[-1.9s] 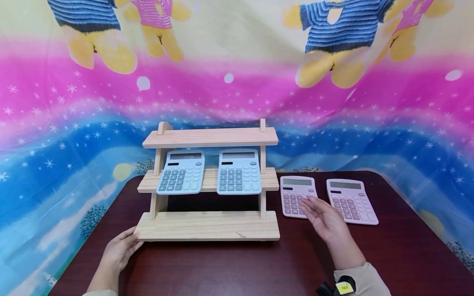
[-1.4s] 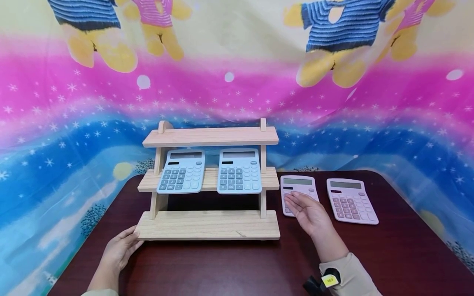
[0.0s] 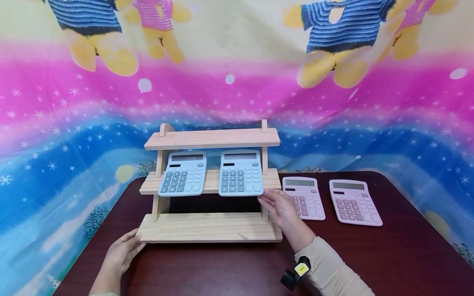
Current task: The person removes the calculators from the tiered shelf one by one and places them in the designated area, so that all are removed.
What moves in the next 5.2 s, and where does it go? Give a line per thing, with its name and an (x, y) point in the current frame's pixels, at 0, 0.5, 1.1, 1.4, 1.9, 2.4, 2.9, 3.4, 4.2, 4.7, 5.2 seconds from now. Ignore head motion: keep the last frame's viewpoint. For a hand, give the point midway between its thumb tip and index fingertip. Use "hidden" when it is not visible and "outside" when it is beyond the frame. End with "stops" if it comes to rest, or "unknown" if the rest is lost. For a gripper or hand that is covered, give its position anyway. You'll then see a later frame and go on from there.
light blue calculator: (241, 173) (241, 172) (241, 174) (241, 175) (245, 178) (250, 186) (263, 191) (274, 194) (295, 199) (304, 205) (313, 216)
right hand: (267, 191) (264, 191) (263, 190) (264, 191) (269, 195) (277, 203) (290, 210) (304, 215) (327, 223) (337, 230) (345, 240)

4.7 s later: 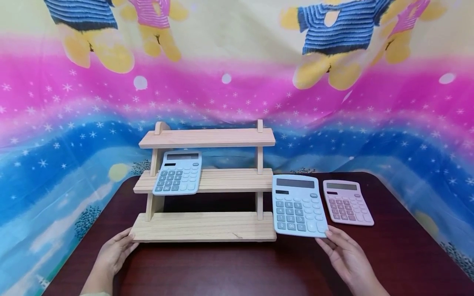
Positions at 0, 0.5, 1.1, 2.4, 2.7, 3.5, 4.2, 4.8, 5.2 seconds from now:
light blue calculator: (298, 205) (307, 215) (310, 228) (308, 239) (308, 240) (309, 244) stops
right hand: (330, 229) (337, 238) (340, 251) (339, 262) (340, 264) (337, 268) (343, 266) (330, 247) (313, 237)

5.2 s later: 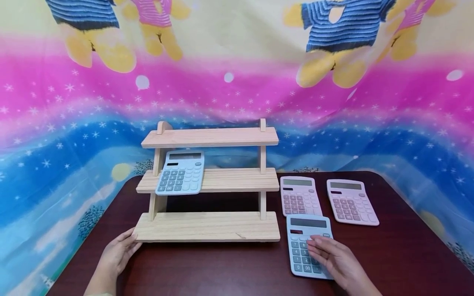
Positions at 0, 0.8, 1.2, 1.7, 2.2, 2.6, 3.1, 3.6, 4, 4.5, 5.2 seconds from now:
right hand: (317, 238) (284, 219) (270, 214) (254, 207) (238, 204) (229, 197) (217, 192) (206, 189) (204, 187) stops

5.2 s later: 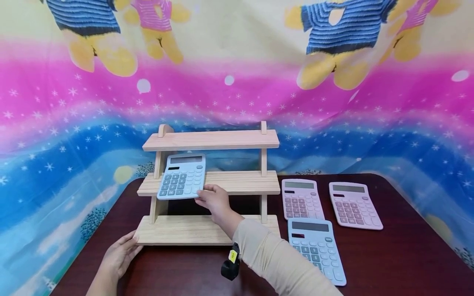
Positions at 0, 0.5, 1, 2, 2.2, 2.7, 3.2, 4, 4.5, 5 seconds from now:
light blue calculator: (183, 176) (185, 179) (185, 183) (196, 187) (201, 188) (211, 191) (229, 193) (251, 196) (270, 196) (283, 198)
right hand: (201, 190) (203, 192) (204, 195) (220, 201) (226, 201) (238, 205) (258, 210) (281, 215) (300, 217) (314, 218)

